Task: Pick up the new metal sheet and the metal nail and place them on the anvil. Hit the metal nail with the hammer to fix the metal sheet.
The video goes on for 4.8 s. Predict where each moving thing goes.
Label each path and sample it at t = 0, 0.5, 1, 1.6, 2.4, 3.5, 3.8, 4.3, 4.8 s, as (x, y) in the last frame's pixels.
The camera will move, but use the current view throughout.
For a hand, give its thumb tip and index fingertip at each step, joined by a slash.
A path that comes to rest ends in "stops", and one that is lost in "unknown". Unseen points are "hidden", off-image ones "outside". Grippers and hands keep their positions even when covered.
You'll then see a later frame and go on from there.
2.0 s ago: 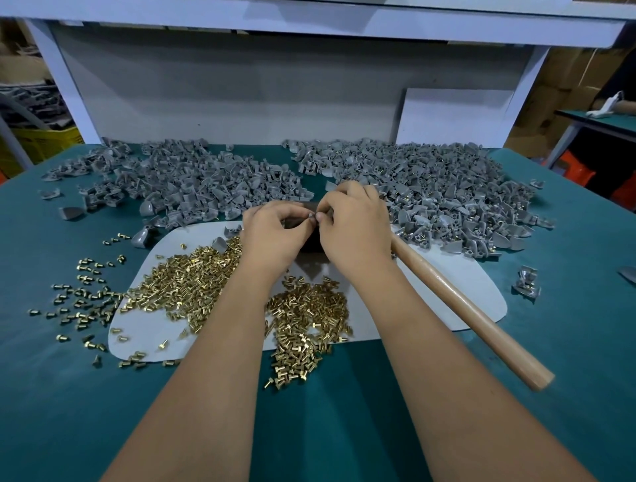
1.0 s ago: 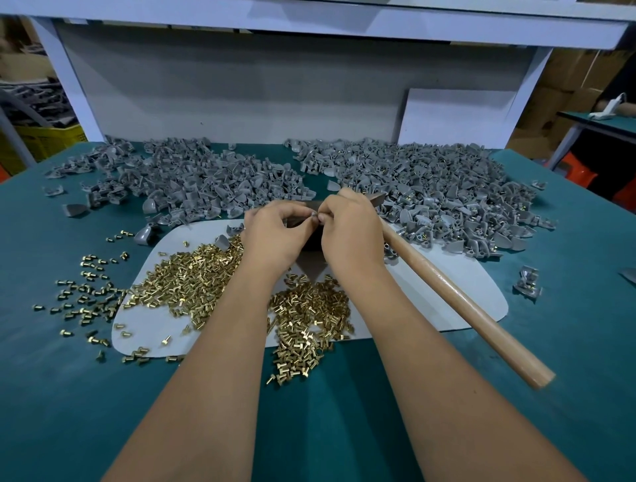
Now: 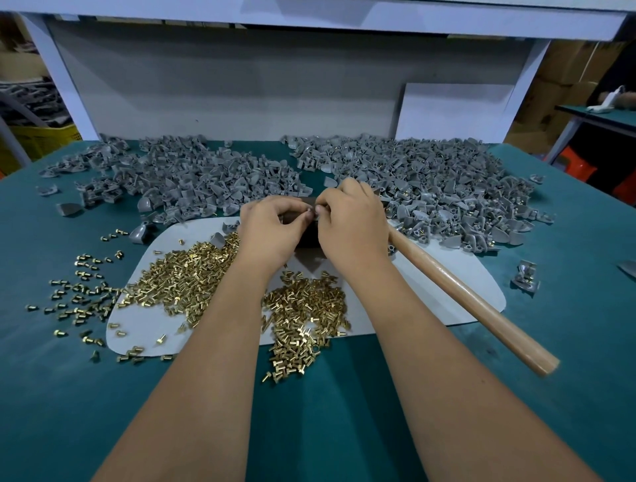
wooden-handled hammer: (443, 278) (443, 278) (443, 278) (437, 270) (440, 240) (441, 243) (438, 262) (427, 252) (430, 257)
small grey metal sheet piece: (313, 210) (314, 210) (312, 210) (319, 212) (326, 211) (325, 211) (326, 213) (333, 218) (328, 215)
left hand: (309, 211)/(313, 206) (308, 208)/(313, 206) (307, 207)/(314, 207) (310, 208)/(313, 207) (319, 208)/(320, 211) (316, 207)/(318, 210) (317, 209)/(320, 211) (326, 214)/(329, 215) (322, 214)/(325, 210)
right hand: (321, 200)/(321, 201) (324, 202)/(319, 208) (318, 198)/(318, 199) (379, 235)/(397, 249) (402, 202)/(393, 151) (405, 218)/(396, 155) (399, 227)/(389, 203) (380, 213)/(369, 222) (336, 206)/(326, 204)

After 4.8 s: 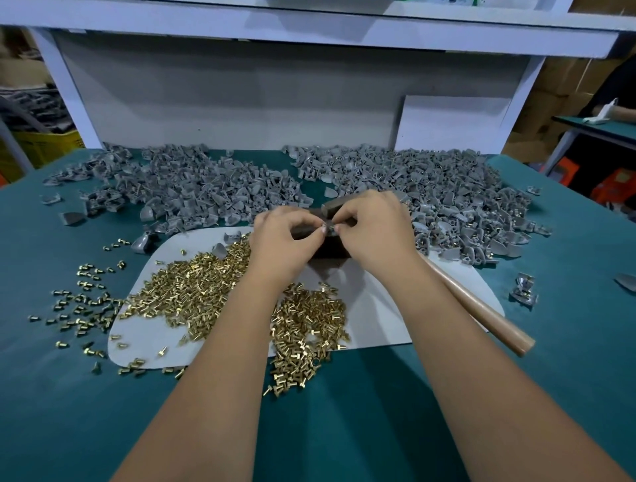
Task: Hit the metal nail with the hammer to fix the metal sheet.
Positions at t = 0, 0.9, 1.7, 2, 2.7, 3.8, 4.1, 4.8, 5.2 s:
wooden-handled hammer: (429, 268) (429, 268) (429, 268) (429, 268) (429, 268) (429, 268) (429, 268) (438, 255) (425, 240)
small grey metal sheet piece: (329, 228) (329, 227) (327, 227) (327, 227) hidden hidden (319, 214) (311, 223) (320, 223)
left hand: (323, 226)/(326, 222) (323, 227)/(326, 220) (322, 228)/(328, 223) (318, 224)/(321, 223) (330, 226)/(341, 222) (311, 229)/(328, 220) (307, 202)/(321, 199) (299, 215)/(299, 216) (310, 220)/(310, 222)
right hand: (336, 218)/(327, 216) (339, 224)/(341, 224) (351, 229)/(340, 224) (347, 214)/(345, 214) (342, 222)/(339, 220) (342, 221)/(339, 210) (353, 212)/(347, 207) (388, 222)/(395, 227) (398, 191)/(389, 206)

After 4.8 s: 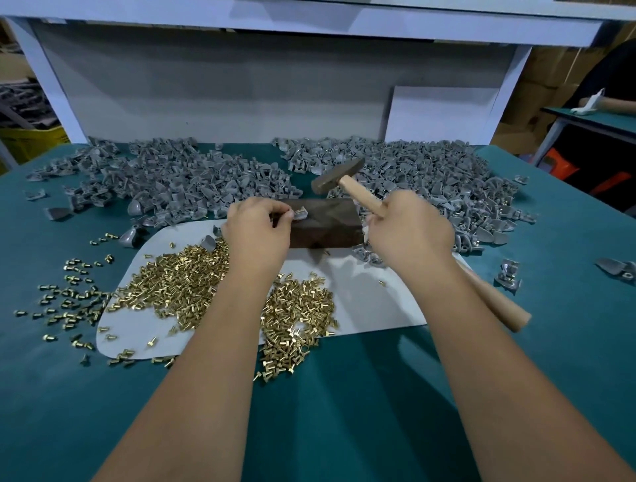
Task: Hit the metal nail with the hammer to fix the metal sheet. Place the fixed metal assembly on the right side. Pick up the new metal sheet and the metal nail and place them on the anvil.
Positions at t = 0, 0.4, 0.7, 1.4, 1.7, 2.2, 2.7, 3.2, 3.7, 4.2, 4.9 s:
wooden-handled hammer: (423, 241) (409, 226) (394, 269) (382, 303) (386, 301) (408, 261) (419, 236) (408, 244) (401, 263) (406, 258) (417, 258)
small grey metal sheet piece: (300, 214) (308, 214) (307, 213) (302, 213) (302, 213) (304, 211) (307, 213) (308, 212) (307, 215) (306, 210) (313, 212)
left hand: (288, 206)/(288, 207) (299, 210)/(298, 212) (305, 213)/(301, 214) (315, 213)/(284, 205) (312, 212)/(278, 202) (307, 208)/(297, 201) (300, 209)/(300, 210) (303, 211)/(299, 215) (302, 211)/(299, 215) (300, 210)/(301, 216) (311, 209)/(314, 211)
right hand: (375, 211)/(382, 216) (384, 179)/(375, 195) (374, 208)/(352, 222) (362, 233)/(343, 235) (363, 239)/(340, 232) (383, 207)/(375, 212) (380, 204)/(386, 209) (369, 206)/(358, 161) (359, 228)/(341, 180) (371, 219)/(373, 209) (323, 212)/(310, 215)

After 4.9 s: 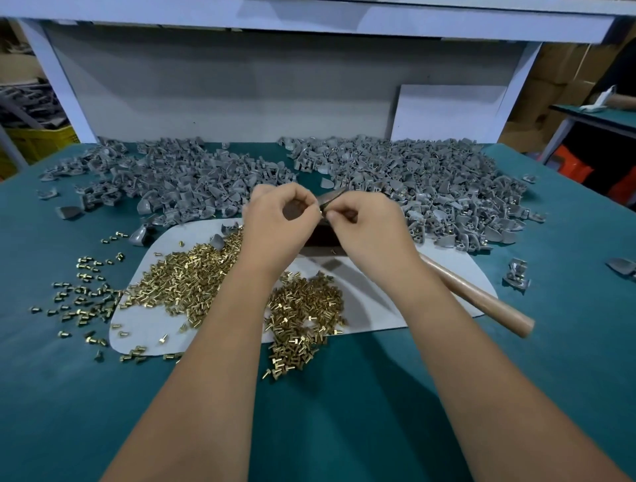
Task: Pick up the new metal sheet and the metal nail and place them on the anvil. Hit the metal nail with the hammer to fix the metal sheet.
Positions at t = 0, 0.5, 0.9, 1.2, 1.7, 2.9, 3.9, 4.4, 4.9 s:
small grey metal sheet piece: (323, 212) (345, 219) (350, 235) (350, 233) (351, 228) hidden (544, 271) stops
small grey metal sheet piece: hidden hidden hidden hidden hidden hidden hidden (271, 203) (287, 193)
left hand: (319, 208)/(322, 210) (338, 225)/(351, 217) (341, 235)/(354, 224) (337, 238)/(353, 230) (340, 230)/(354, 222) (314, 196)/(329, 192) (227, 240)/(238, 224) (271, 211)/(270, 193) (289, 196)/(291, 193)
right hand: (331, 212)/(318, 214) (344, 221)/(339, 232) (343, 235)/(343, 241) (338, 241)/(345, 232) (359, 227)/(350, 225) (552, 203)/(550, 183) (280, 265)/(278, 265) (325, 213)/(314, 210) (354, 234)/(350, 233)

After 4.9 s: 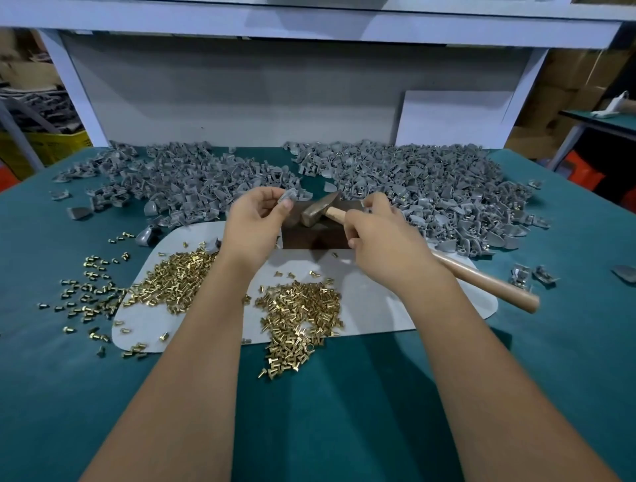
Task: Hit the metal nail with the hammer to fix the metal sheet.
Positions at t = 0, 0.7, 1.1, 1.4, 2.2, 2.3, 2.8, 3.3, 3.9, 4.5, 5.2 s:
wooden-handled hammer: (422, 254) (470, 271) stops
small grey metal sheet piece: (288, 196) (289, 202) (301, 211) (310, 217) (322, 224) (327, 225) (327, 227) (327, 227) (327, 227) stops
dark rectangular anvil block: (322, 227) (331, 225) (324, 237) (327, 242) stops
small brass nail: hidden hidden hidden hidden hidden hidden hidden hidden hidden (332, 224) (331, 208)
left hand: (290, 199)/(292, 196) (290, 200)/(290, 204) (294, 208)/(294, 214) (308, 211)/(305, 207) (314, 222)/(317, 216) (318, 227)/(321, 221) (322, 228)/(325, 223) stops
right hand: (354, 237)/(349, 235) (386, 214)/(386, 207) (369, 211)/(370, 212) (350, 213)/(343, 214) (342, 219)/(337, 198) (337, 220)/(335, 195) (336, 224)/(324, 189) (340, 223)/(322, 194) (331, 219)/(329, 223) (338, 222)/(332, 226) (343, 210)/(329, 214)

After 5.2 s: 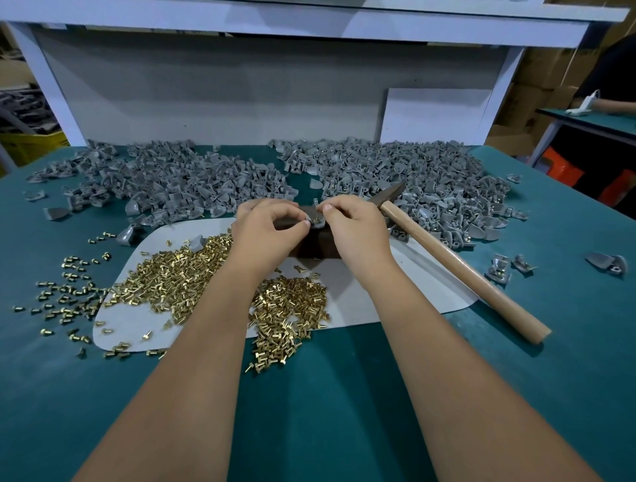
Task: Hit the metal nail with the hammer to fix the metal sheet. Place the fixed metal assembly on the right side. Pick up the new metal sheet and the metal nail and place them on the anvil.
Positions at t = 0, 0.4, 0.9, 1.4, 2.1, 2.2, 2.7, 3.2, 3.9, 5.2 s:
wooden-handled hammer: (451, 261) (452, 261) (453, 257) (432, 241) (436, 244) (434, 234) (424, 261) (424, 257) (419, 266) (434, 266)
small brass nail: (316, 203) (321, 218) stops
right hand: (328, 204)/(314, 209) (422, 216)/(420, 229) (422, 236)/(436, 235) (385, 210)/(373, 170) (392, 214)/(376, 171) (398, 211)/(384, 164) (384, 230)/(368, 184) (389, 241)/(374, 190) (386, 244)/(373, 191) (405, 244)/(397, 199)

